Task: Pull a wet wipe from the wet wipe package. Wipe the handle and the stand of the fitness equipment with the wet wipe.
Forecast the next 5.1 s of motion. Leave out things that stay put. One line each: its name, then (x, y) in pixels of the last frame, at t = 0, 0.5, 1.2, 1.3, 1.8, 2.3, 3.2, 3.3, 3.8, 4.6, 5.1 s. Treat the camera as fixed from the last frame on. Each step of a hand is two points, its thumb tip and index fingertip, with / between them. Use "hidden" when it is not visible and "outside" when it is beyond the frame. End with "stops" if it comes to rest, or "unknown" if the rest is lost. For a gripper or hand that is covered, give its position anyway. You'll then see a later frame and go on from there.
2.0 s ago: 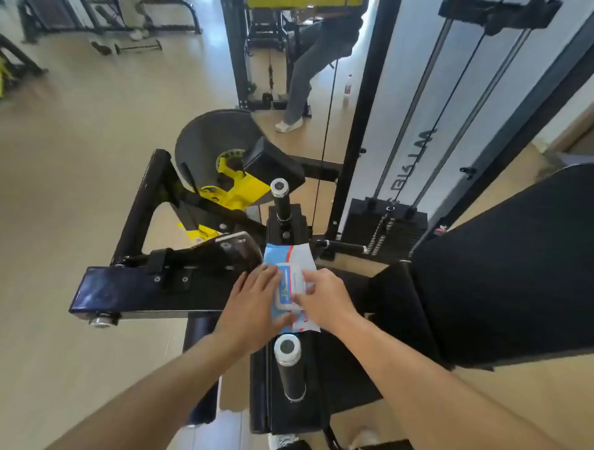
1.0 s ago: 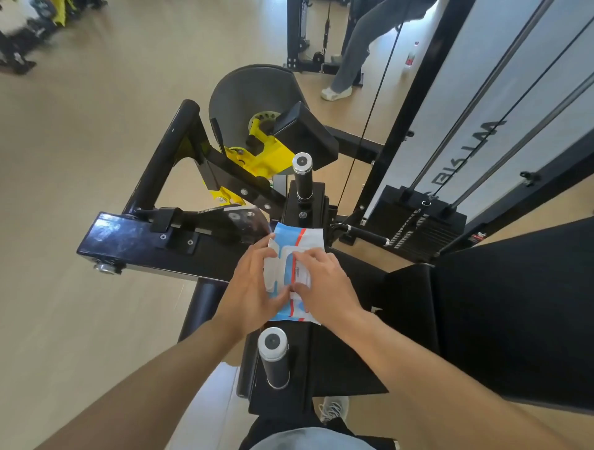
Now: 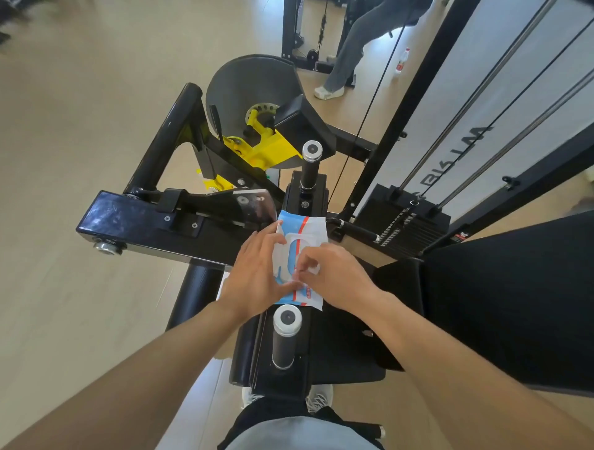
blue and white wet wipe package: (299, 260) (299, 260) (298, 260) (297, 260) (299, 260) (301, 260) (301, 259) (300, 258) (302, 260) (301, 244) (301, 244)
white wet wipe: hidden hidden hidden hidden (303, 256) (312, 241) (325, 309) (322, 307) (346, 275) (303, 338) (289, 349)
left hand: (307, 284)/(286, 241) (306, 286)/(287, 240) (308, 280)/(272, 249) (307, 283)/(275, 250) (310, 288)/(288, 259) (306, 291)/(290, 272) (312, 286)/(302, 221) (310, 285)/(298, 214) (309, 286)/(306, 257) (291, 357)/(287, 355) (278, 339)/(278, 342)
right hand: (294, 271)/(300, 269) (295, 258)/(303, 246) (293, 261)/(295, 251) (296, 264)/(296, 249) (305, 258)/(303, 259) (322, 216)/(319, 220) (301, 246)/(318, 246) (305, 246)/(317, 248) (345, 252)/(329, 241) (339, 304)/(340, 285) (323, 311)/(346, 291)

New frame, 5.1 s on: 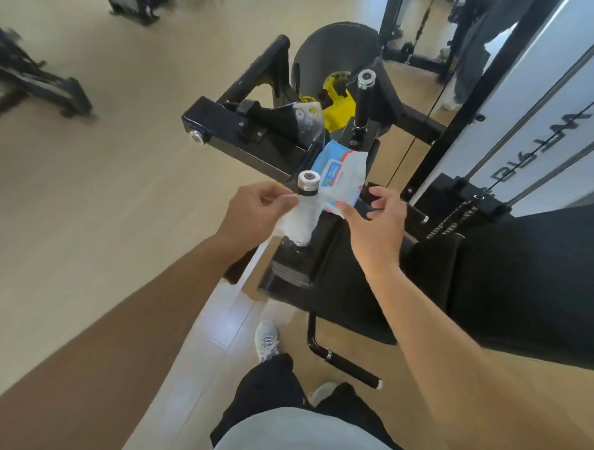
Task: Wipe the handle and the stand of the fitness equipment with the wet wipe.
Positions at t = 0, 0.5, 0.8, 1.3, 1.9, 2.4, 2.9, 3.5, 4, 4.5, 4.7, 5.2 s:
white wet wipe: (304, 215) (299, 228) (295, 203) (302, 225) (306, 211) (305, 215) (302, 212) (298, 224) (298, 230) (297, 223) (306, 196) (404, 187)
left hand: (297, 194)/(297, 200) (288, 252)/(281, 223) (285, 244)/(283, 207) (311, 227)/(312, 212) (313, 216)/(314, 205) (317, 215)/(314, 200) (316, 212)/(313, 196) (304, 231)/(304, 215) (297, 256)/(308, 225) (304, 270)/(302, 219) (297, 226)/(294, 177) (369, 186)/(381, 153)
right hand: (340, 199)/(363, 190) (290, 227)/(299, 217) (289, 205)/(300, 197) (310, 226)/(309, 210) (310, 220)/(313, 202) (317, 219)/(305, 202) (317, 197)/(298, 191) (305, 223)/(289, 216) (293, 233)/(292, 227) (298, 225)/(299, 215) (313, 202)/(315, 188) (408, 190)/(402, 174)

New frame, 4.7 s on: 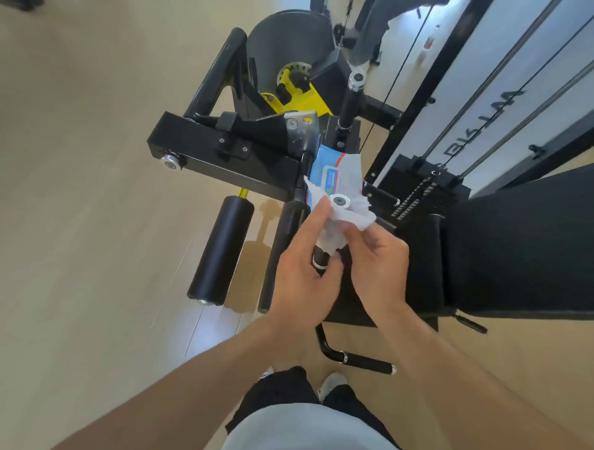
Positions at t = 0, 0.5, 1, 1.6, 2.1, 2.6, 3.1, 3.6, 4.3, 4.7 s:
white wet wipe: (339, 219) (420, 189) (394, 95) (362, 101) (350, 123) (341, 127) (348, 112) (342, 124) (347, 106) (347, 114)
left hand: (336, 253)/(324, 201) (416, 204)/(423, 168) (382, 124)/(363, 91) (351, 50)/(346, 68) (337, 43)/(324, 56) (332, 42)/(318, 48) (332, 44)/(320, 51) (333, 44)/(325, 55) (333, 42)/(320, 51) (336, 36)/(324, 43)
right hand: (346, 223)/(343, 208) (423, 192)/(417, 177) (396, 96)/(391, 95) (369, 95)/(364, 82) (350, 119)/(339, 102) (345, 124)/(335, 103) (351, 101)/(340, 95) (342, 121)/(338, 109) (340, 111)/(340, 97) (352, 108)/(344, 98)

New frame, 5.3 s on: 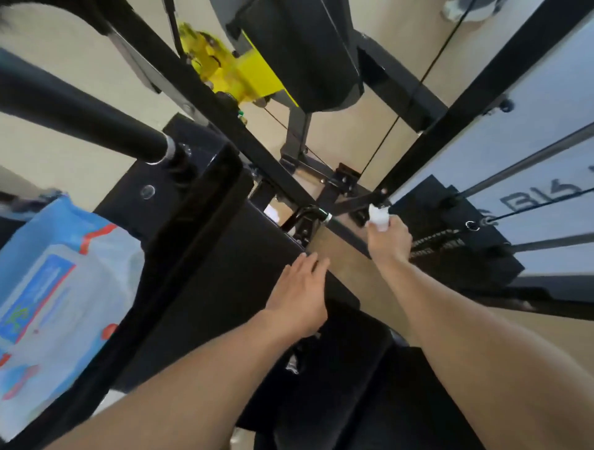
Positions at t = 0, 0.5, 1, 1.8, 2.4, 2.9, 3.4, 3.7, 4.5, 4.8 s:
white wet wipe: (379, 217) (361, 200) (331, 220) (355, 242) (330, 223) (328, 222) (327, 222) (364, 247) (232, 349) outside
left hand: (319, 301)/(325, 249) (319, 256)/(321, 212) (307, 237)/(319, 197) (303, 237)/(325, 194) (301, 235)/(326, 194) (299, 233)/(327, 193) (301, 236)/(329, 194) (305, 230)/(328, 194) (231, 447)/(228, 415) outside
right hand: (372, 222)/(378, 223) (375, 195)/(378, 199) (325, 231)/(329, 215) (352, 247)/(357, 241) (328, 227)/(335, 220) (325, 226)/(331, 221) (322, 224)/(329, 220) (357, 249)/(363, 248) (227, 343)/(234, 344) outside

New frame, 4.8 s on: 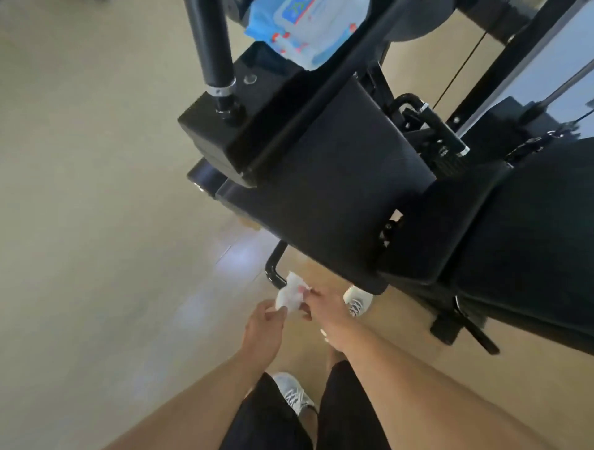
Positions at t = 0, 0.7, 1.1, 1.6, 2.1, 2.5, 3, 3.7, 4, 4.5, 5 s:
white wet wipe: (291, 293) (307, 305) (289, 300) (323, 319) (321, 318) (313, 310) (310, 312) (284, 279) (315, 314) (320, 318) (321, 317)
left hand: (284, 304)/(277, 298) (304, 318)/(302, 320) (286, 323)/(281, 316) (279, 318)/(269, 279) (258, 306)/(267, 269) (262, 303)/(269, 268) (264, 297)/(270, 267) (269, 293)/(272, 254) (264, 304)/(274, 256) stops
right hand: (302, 289)/(294, 300) (313, 293)/(311, 288) (286, 308)/(294, 291) (318, 325)/(328, 317) (315, 325)/(328, 317) (308, 321)/(318, 312) (297, 313)/(313, 329) (275, 291)/(280, 278) (308, 320)/(320, 316) (311, 324)/(320, 320) (312, 324)/(322, 317)

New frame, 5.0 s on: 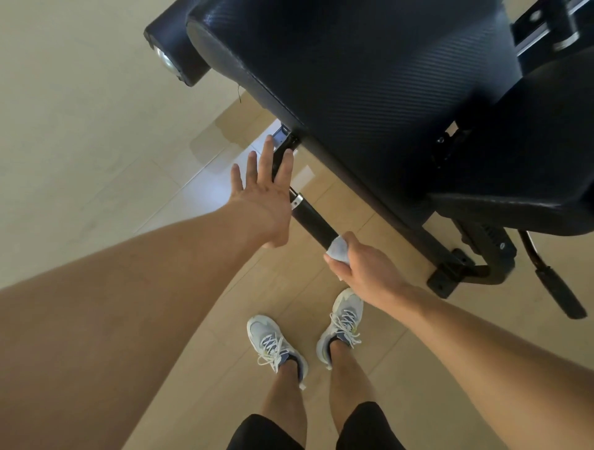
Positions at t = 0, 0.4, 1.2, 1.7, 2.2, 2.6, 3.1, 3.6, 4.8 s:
white wet wipe: (339, 250) (324, 238) outside (518, 269) (508, 256) (510, 257) (511, 259) (438, 255) (337, 425)
left hand: (258, 228)/(284, 149) (257, 227)/(286, 149) (465, 311)/(457, 266) (497, 335)/(466, 282) (474, 349)/(457, 311) (481, 365)/(476, 335) (457, 374)/(458, 350) (389, 351)/(393, 332) (318, 439)/(308, 393)
right hand: (325, 256)/(338, 250) (316, 247)/(328, 246) outside/(583, 278) (534, 256)/(539, 237) (519, 263)/(528, 239) (515, 269)/(522, 242) (515, 270)/(518, 247) (442, 253)/(433, 270) outside/(321, 401)

